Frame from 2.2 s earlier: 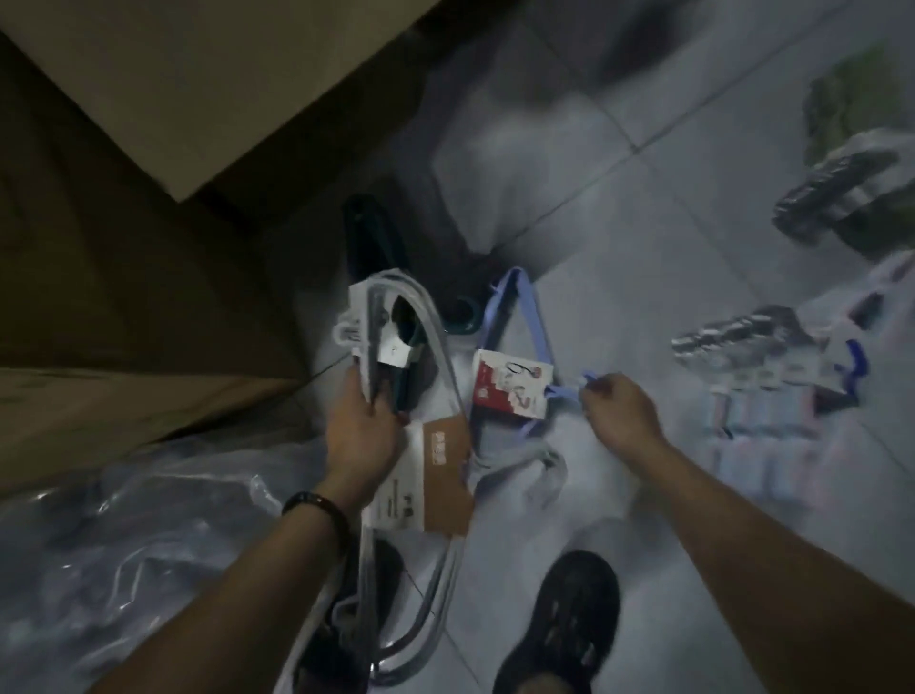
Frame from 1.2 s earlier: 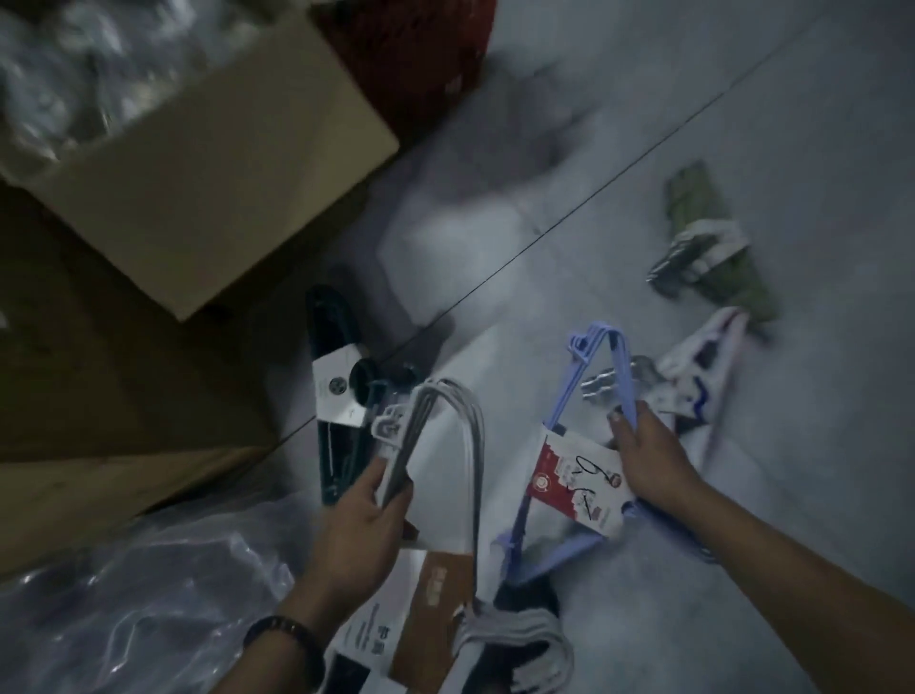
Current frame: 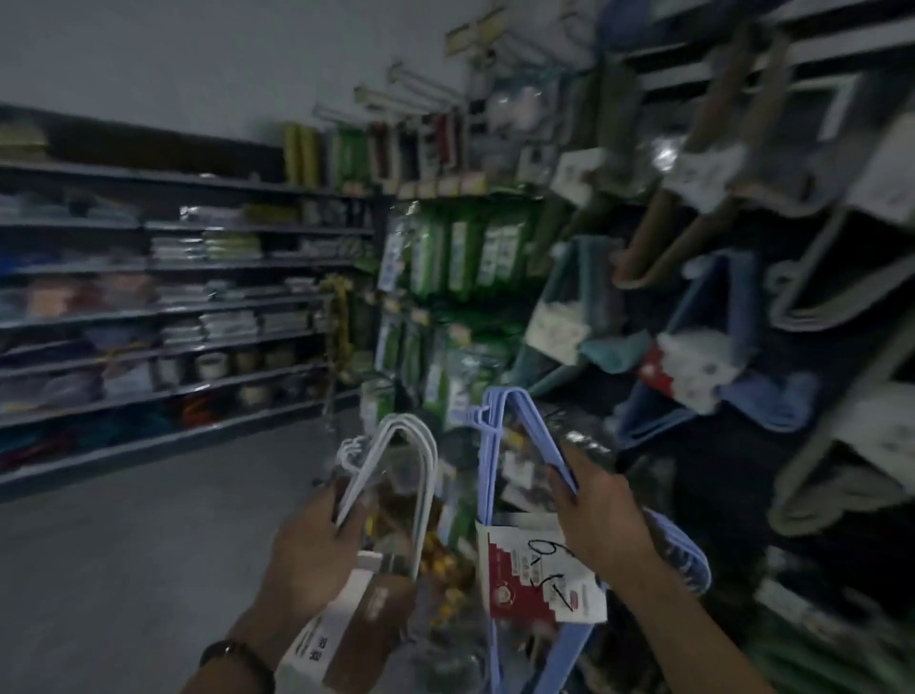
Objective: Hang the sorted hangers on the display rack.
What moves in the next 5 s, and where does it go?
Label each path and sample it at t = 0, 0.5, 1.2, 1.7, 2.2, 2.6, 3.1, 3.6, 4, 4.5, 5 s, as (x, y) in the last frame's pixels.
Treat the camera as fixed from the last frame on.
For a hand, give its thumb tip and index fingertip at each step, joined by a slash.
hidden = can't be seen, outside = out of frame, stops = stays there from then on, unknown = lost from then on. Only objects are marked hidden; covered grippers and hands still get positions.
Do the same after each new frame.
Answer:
grey hanger pack with brown and white label: (350, 622) (524, 455) (545, 366) (554, 358) (593, 362) (725, 317) outside outside outside outside outside
blue hanger pack with red and white label: (540, 572) (700, 449) (700, 379) (674, 373) (724, 264) stops
left hand: (365, 494)/(363, 518) (542, 364)/(548, 375) (568, 282)/(578, 273) (575, 266)/(583, 265) (613, 263)/(624, 265) (746, 189)/(764, 198) outside outside outside outside outside
right hand: (553, 469)/(546, 440) (726, 366)/(721, 331) (724, 298)/(721, 276) (732, 319)/(743, 308) (725, 264)/(735, 296) (793, 158)/(826, 168) outside outside outside outside outside

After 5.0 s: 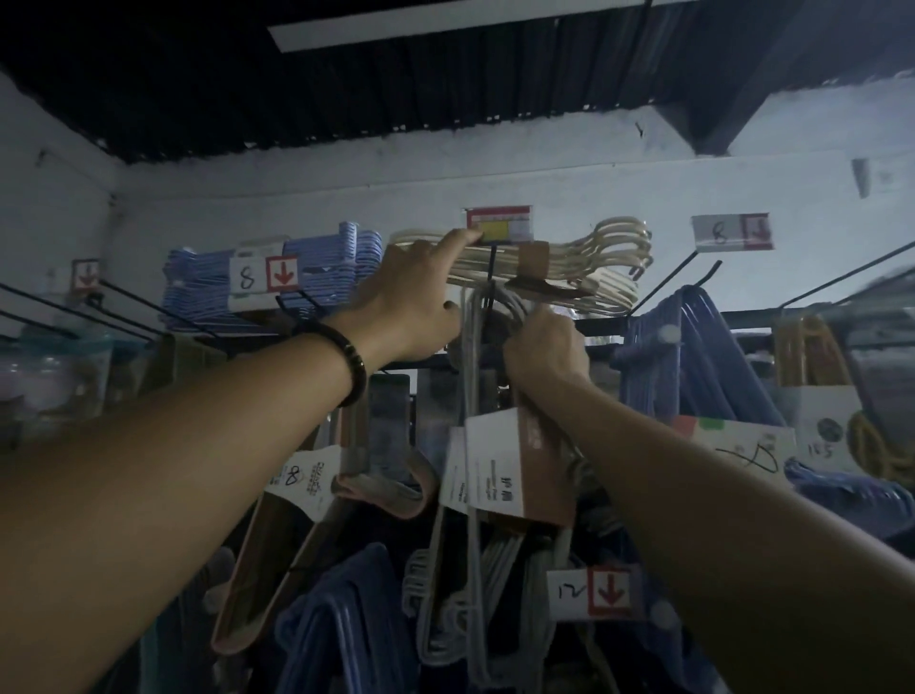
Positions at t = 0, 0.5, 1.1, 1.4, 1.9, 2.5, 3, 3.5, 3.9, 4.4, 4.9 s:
grey hanger pack with brown and white label: (515, 465) (490, 477) stops
left hand: (449, 303)/(477, 221) (385, 404)/(394, 372) unknown
right hand: (523, 337)/(534, 330) (469, 382)/(483, 379) unknown

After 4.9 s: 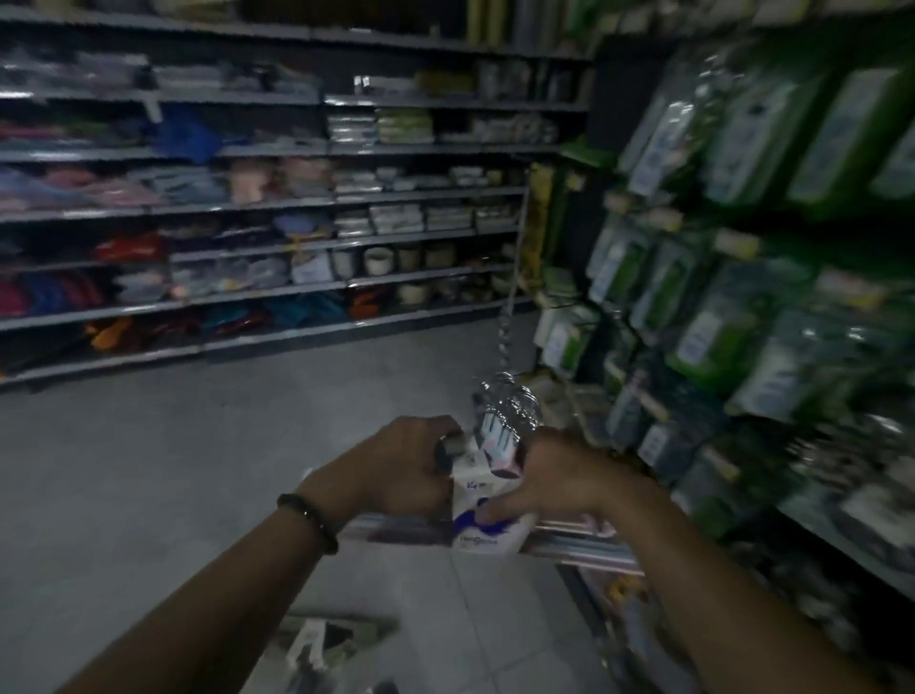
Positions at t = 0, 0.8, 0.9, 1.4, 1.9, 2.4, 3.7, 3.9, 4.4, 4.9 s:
pastel hanger pack with blue logo: (486, 494) outside outside hidden hidden hidden hidden hidden hidden hidden
left hand: (459, 490)/(458, 458) outside unknown
right hand: (477, 521)/(489, 478) outside unknown

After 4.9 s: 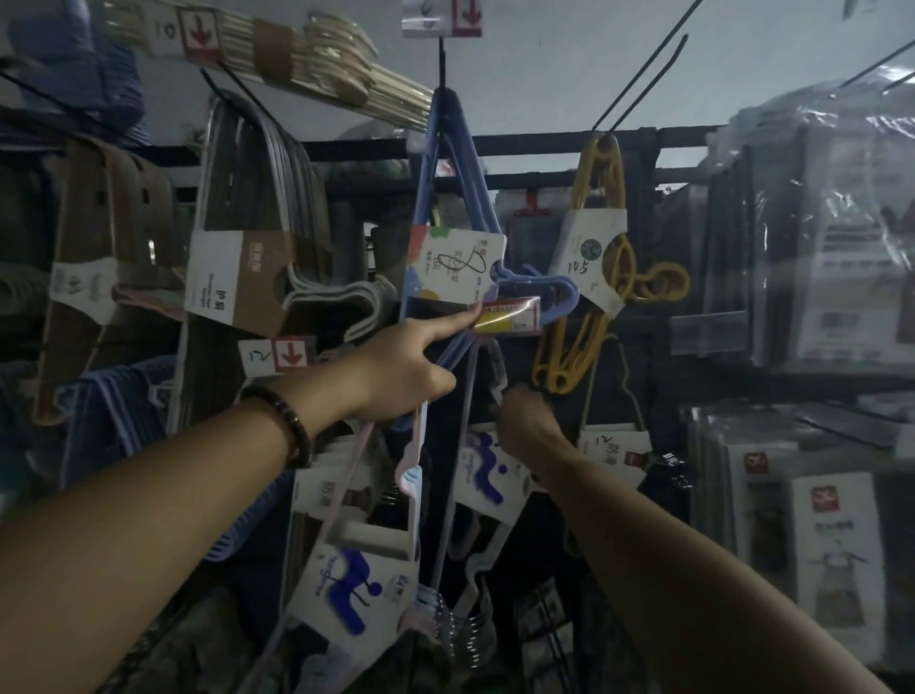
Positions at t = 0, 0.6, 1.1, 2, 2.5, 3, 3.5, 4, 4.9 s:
pastel hanger pack with blue logo: (489, 472) (470, 465) (470, 465) hidden hidden hidden hidden hidden hidden
pastel hanger pack with blue logo: (353, 594) (385, 599) (430, 605) (498, 483) (481, 475) stops
price tag marked 11: (508, 315) (506, 316) (508, 315) (509, 315) (502, 344) stops
left hand: (443, 376)/(482, 301) (449, 373)/(476, 298) (470, 343)/(475, 287) (456, 377)/(479, 285) (438, 424)/(445, 327) outside unknown
right hand: (499, 413)/(507, 411) (482, 405)/(490, 432) (459, 494)/(461, 486) (520, 420)/(521, 419) (495, 437)/(528, 418) outside unknown

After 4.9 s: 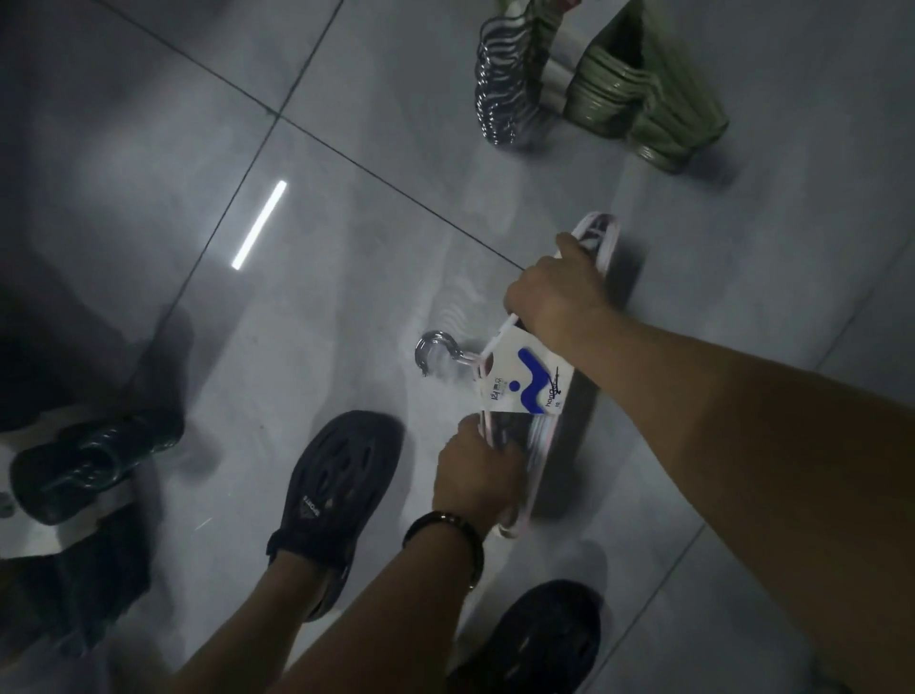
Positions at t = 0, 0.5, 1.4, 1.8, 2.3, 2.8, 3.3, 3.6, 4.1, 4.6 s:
pastel hanger pack with blue logo: (525, 376) (663, 381) hidden hidden hidden hidden hidden hidden hidden hidden
pastel hanger pack with blue logo: (522, 384) (660, 391) hidden hidden hidden hidden hidden hidden hidden hidden
left hand: (519, 430)/(497, 425) (599, 374)/(443, 394) unknown
right hand: (538, 316)/(533, 313) (794, 431)/(785, 439) unknown

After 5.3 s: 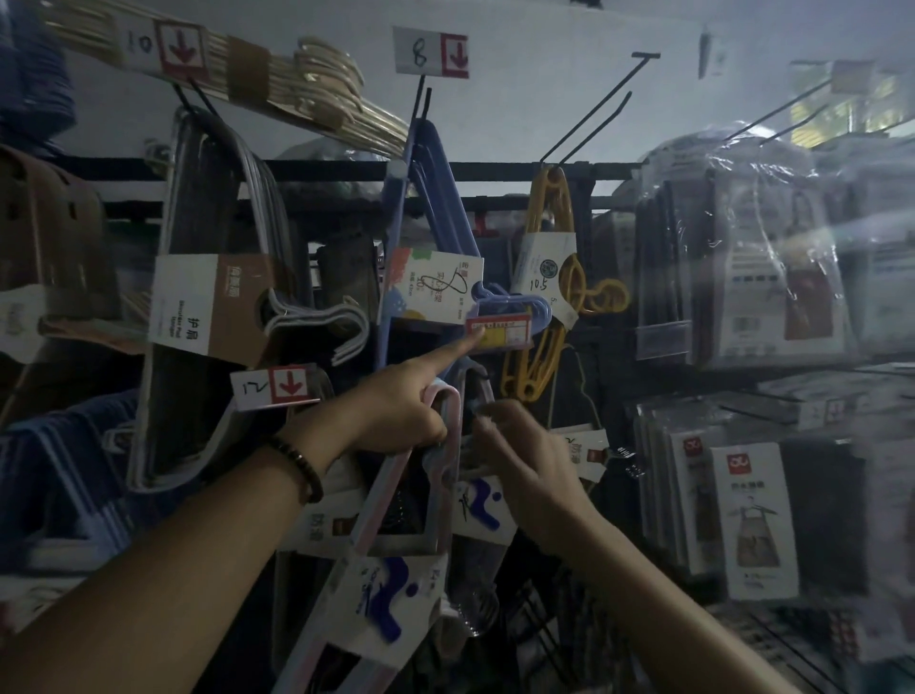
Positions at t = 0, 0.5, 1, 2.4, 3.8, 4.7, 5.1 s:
pastel hanger pack with blue logo: (386, 601) (475, 602) (515, 535) hidden hidden hidden hidden
left hand: (435, 427)/(486, 324) (480, 400)/(480, 308) (449, 391)/(481, 308) unknown
right hand: (475, 421)/(474, 423) (475, 495)/(479, 470) (515, 455)/(519, 425) unknown

